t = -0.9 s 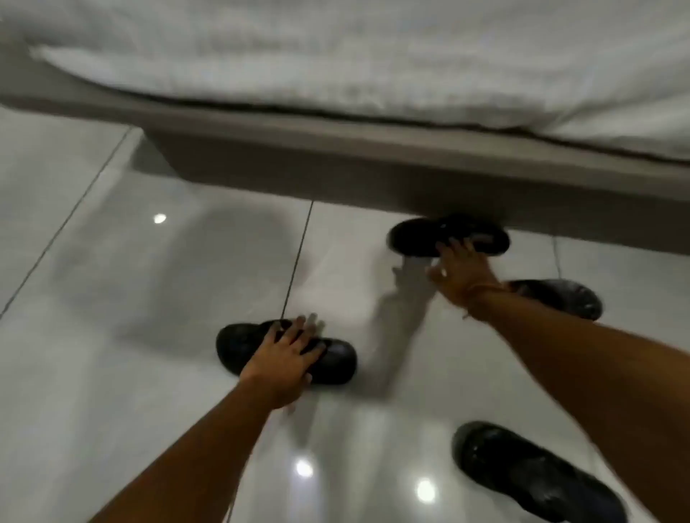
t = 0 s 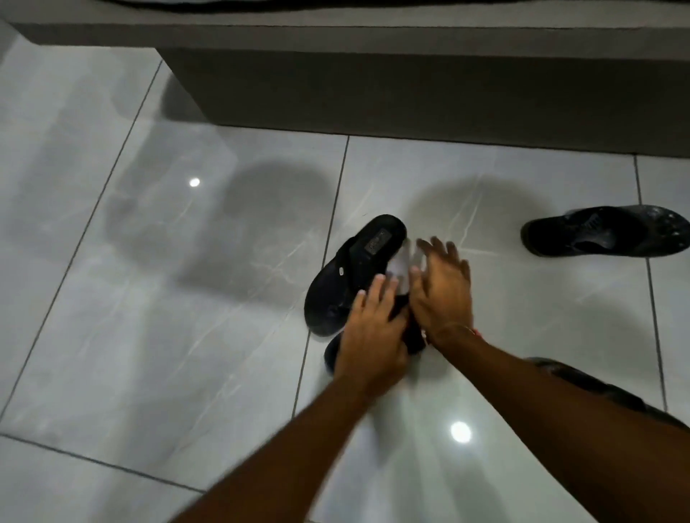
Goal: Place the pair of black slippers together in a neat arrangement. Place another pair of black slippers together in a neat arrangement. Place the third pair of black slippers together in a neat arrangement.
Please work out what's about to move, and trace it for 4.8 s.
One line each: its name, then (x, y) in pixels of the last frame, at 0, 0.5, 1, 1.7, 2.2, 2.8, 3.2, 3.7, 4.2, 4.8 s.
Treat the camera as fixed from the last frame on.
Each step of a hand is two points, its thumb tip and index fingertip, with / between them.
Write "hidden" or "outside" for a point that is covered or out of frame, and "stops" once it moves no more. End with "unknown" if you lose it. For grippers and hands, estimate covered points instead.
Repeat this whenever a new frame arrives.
black flip-flop with heel label: (373, 339) (393, 326) (313, 330) stops
black flip-flop with heel label: (354, 274) (324, 292) (248, 337) (310, 327) stops
black textured flip-flop: (606, 231) (606, 231) (606, 231) (593, 230) (538, 294) (532, 295) (487, 306) (508, 347) (493, 270) (587, 316)
black textured flip-flop: (604, 390) (604, 390) (604, 390) (597, 413) (580, 369) (583, 370) (609, 360) (571, 344) (578, 371) (516, 365)
left hand: (409, 335)/(411, 301) (300, 330)/(324, 285) (230, 383)/(248, 330) (639, 436)/(614, 369) (621, 387)/(585, 338) (536, 311)/(540, 278) (483, 280)/(512, 271) (536, 339)/(544, 309) (513, 308)/(500, 258) (561, 319)/(553, 268)
right hand: (416, 266)/(421, 237) (352, 376)/(384, 322) (295, 389)/(301, 327) (612, 247)/(629, 212) (553, 314)/(569, 277) (609, 362)/(637, 364) (602, 398)/(639, 354) (584, 392)/(590, 333) (587, 423)/(606, 357) (588, 343)/(600, 310)

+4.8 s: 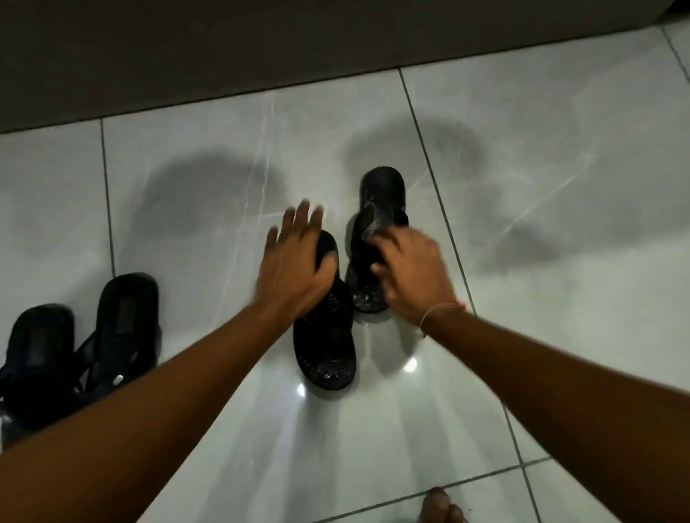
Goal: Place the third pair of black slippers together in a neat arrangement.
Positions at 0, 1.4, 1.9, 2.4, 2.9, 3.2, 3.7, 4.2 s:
black flip-flop with heel label: (122, 343) (122, 343) (122, 343) (122, 343) (122, 343) (122, 343) (131, 357) (119, 380)
black flip-flop with heel label: (38, 369) (38, 369) (38, 369) (38, 369) (38, 369) (38, 369) (13, 410) outside
black textured flip-flop: (377, 239) (557, 284) (568, 279) (565, 290) (570, 297) (551, 302) hidden hidden
black textured flip-flop: (323, 313) (515, 302) (526, 298) (520, 303) (524, 304) (497, 308) hidden hidden
left hand: (340, 254)/(322, 205) (489, 346)/(480, 268) (503, 341)/(492, 264) (496, 345)/(486, 267) (495, 346)/(477, 268) (226, 383)/(213, 316) (31, 468)/(20, 379) (12, 480)/outside
right hand: (374, 267)/(375, 231) (564, 338)/(541, 273) (573, 331)/(551, 267) (571, 345)/(549, 279) (572, 343)/(555, 273) (375, 369)/(373, 304) (105, 433)/(98, 349) (102, 457)/(79, 374)

